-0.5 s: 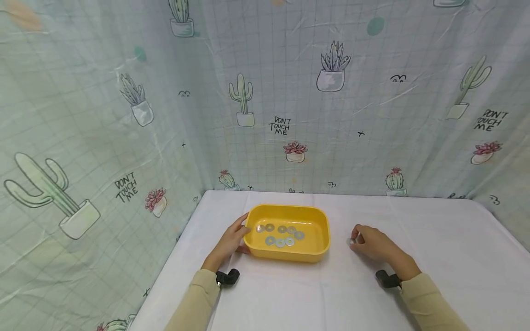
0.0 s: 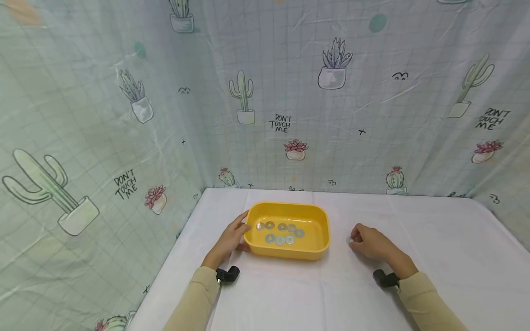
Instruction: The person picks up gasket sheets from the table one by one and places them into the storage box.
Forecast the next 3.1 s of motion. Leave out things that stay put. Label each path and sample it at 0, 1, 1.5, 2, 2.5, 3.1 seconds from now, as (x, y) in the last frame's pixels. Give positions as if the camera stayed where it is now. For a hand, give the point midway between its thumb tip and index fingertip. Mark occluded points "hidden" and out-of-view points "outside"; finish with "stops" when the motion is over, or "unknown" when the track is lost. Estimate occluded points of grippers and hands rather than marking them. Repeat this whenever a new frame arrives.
small gray ring gasket: (350, 240) (350, 240) (347, 235) (338, 230) (331, 226) (316, 224)
right hand: (351, 243) (346, 242) (339, 241) (332, 233) (327, 228) (312, 227)

